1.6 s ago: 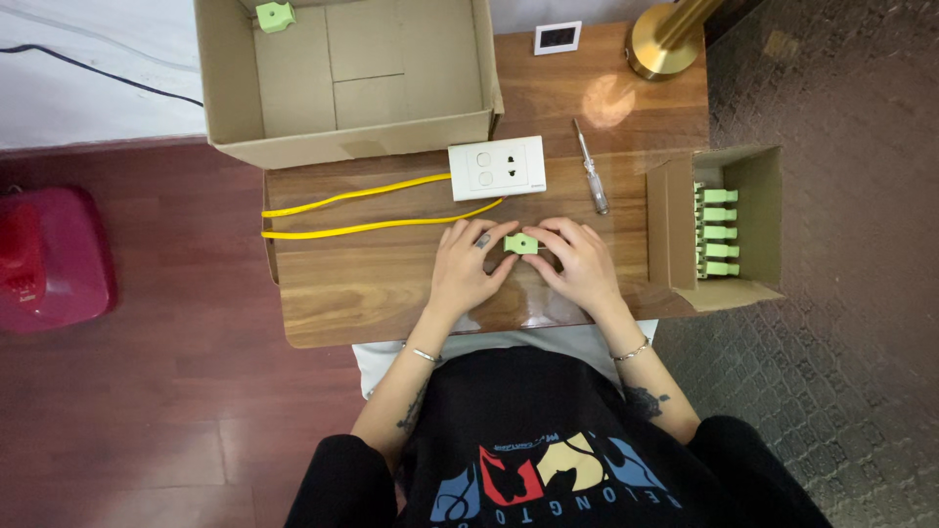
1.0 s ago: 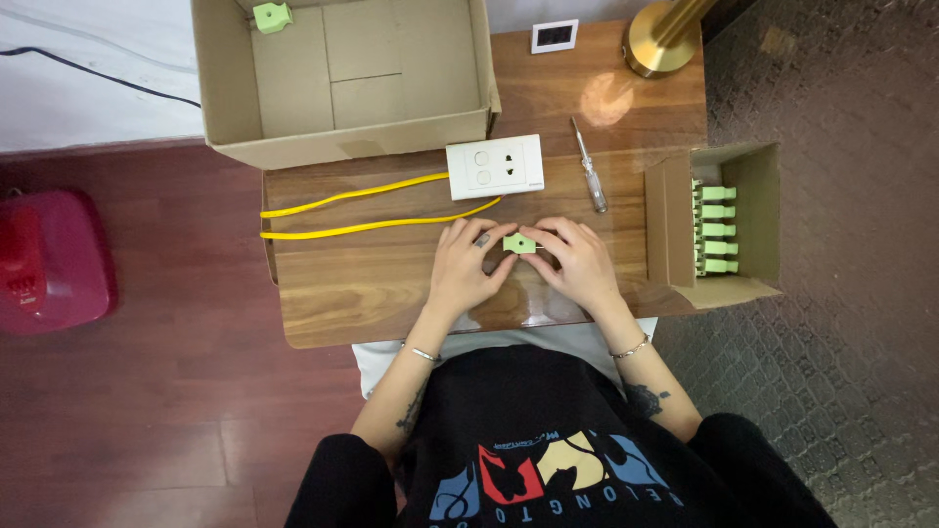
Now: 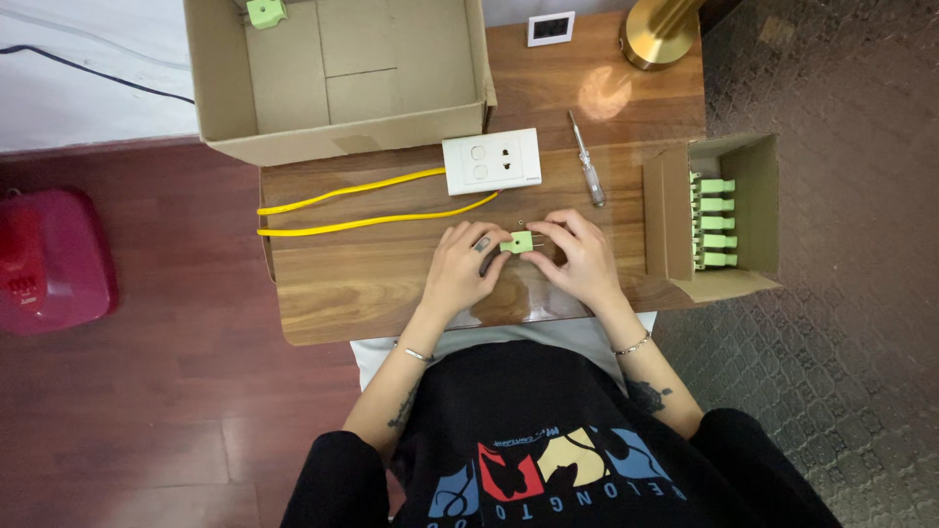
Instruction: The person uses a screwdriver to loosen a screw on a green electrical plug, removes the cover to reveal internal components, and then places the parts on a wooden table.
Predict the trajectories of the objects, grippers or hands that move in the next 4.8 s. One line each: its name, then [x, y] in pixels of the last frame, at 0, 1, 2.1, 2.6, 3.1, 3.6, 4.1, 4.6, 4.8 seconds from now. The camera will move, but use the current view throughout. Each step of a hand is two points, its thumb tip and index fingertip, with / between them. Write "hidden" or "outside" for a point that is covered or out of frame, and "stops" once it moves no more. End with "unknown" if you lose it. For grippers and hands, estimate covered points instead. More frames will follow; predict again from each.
green electrical plug: [518, 242] [516, 240] [525, 237] [523, 237] [523, 238] [521, 236] [524, 240] [519, 223] [520, 223]
left hand: [508, 255]/[510, 240] [483, 238]/[486, 231] [516, 247]/[516, 240] [517, 254]/[517, 241] [514, 253]/[515, 243] [510, 251]/[517, 235] [513, 254]/[521, 237] [517, 238]/[514, 224] [519, 238]/[513, 225]
right hand: [524, 250]/[530, 229] [523, 248]/[528, 226] [526, 248]/[529, 226] [525, 248]/[529, 227] [526, 247]/[529, 226] [526, 251]/[529, 221] [530, 248]/[534, 225] [545, 229]/[542, 225] [547, 228]/[544, 227]

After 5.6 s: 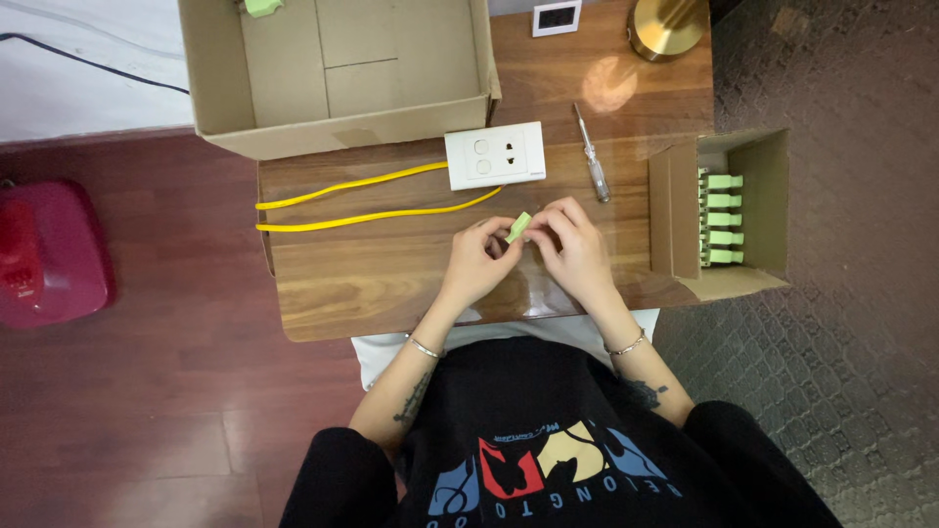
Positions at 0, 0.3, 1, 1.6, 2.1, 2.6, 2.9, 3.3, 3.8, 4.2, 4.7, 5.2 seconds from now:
clear-handled screwdriver: [591, 154] [591, 154] [597, 212] [557, 243] [553, 244] [557, 250] [555, 249] [547, 245] stops
left hand: [519, 243]/[519, 226] [517, 240]/[515, 225] [512, 231]/[510, 218] [511, 229]/[510, 218] [510, 230]/[508, 221] [511, 232]/[508, 223] [511, 233]/[507, 224] [509, 231]/[505, 220] stops
right hand: [527, 230]/[533, 227] [558, 197]/[579, 187] [595, 219]/[606, 215] [563, 249]/[567, 244] [554, 253]/[560, 245] [560, 253]/[563, 237] [560, 259]/[563, 244] [553, 251]/[552, 234] [556, 248]/[560, 226] [556, 242]/[557, 233] [553, 251]/[560, 242] [544, 253]/[550, 227]

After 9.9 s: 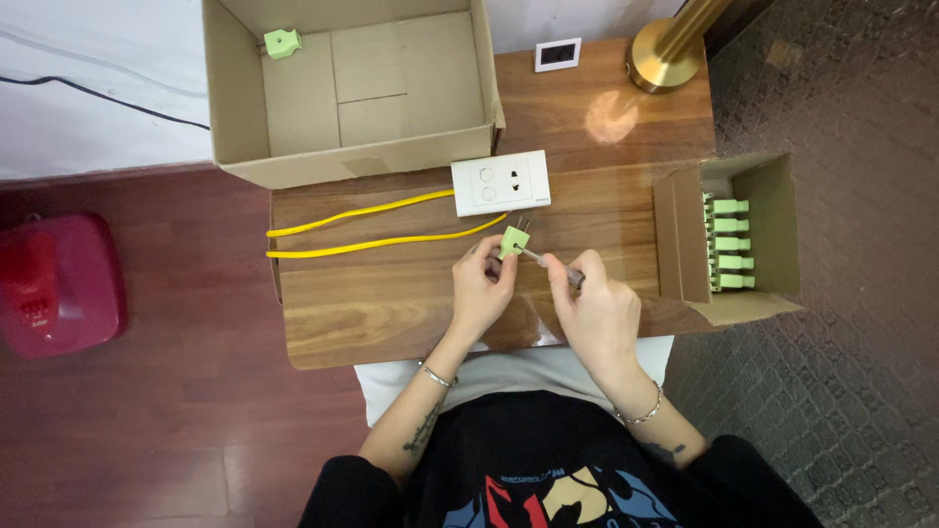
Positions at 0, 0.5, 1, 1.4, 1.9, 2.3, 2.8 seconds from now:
green electrical plug: [514, 241] [516, 240] [516, 241] [521, 243] [753, 232] hidden hidden
clear-handled screwdriver: [547, 263] [602, 236] [581, 216] stops
left hand: [510, 256]/[510, 242] [512, 251]/[512, 242] [513, 249]/[512, 241] [521, 253]/[518, 238] [724, 244]/[740, 217] [745, 175]/[742, 180] [741, 190]/[747, 203]
right hand: [549, 264]/[576, 280] [611, 241]/[620, 239] [580, 234]/[596, 231] [578, 231]/[595, 225] [602, 223]/[608, 213] stops

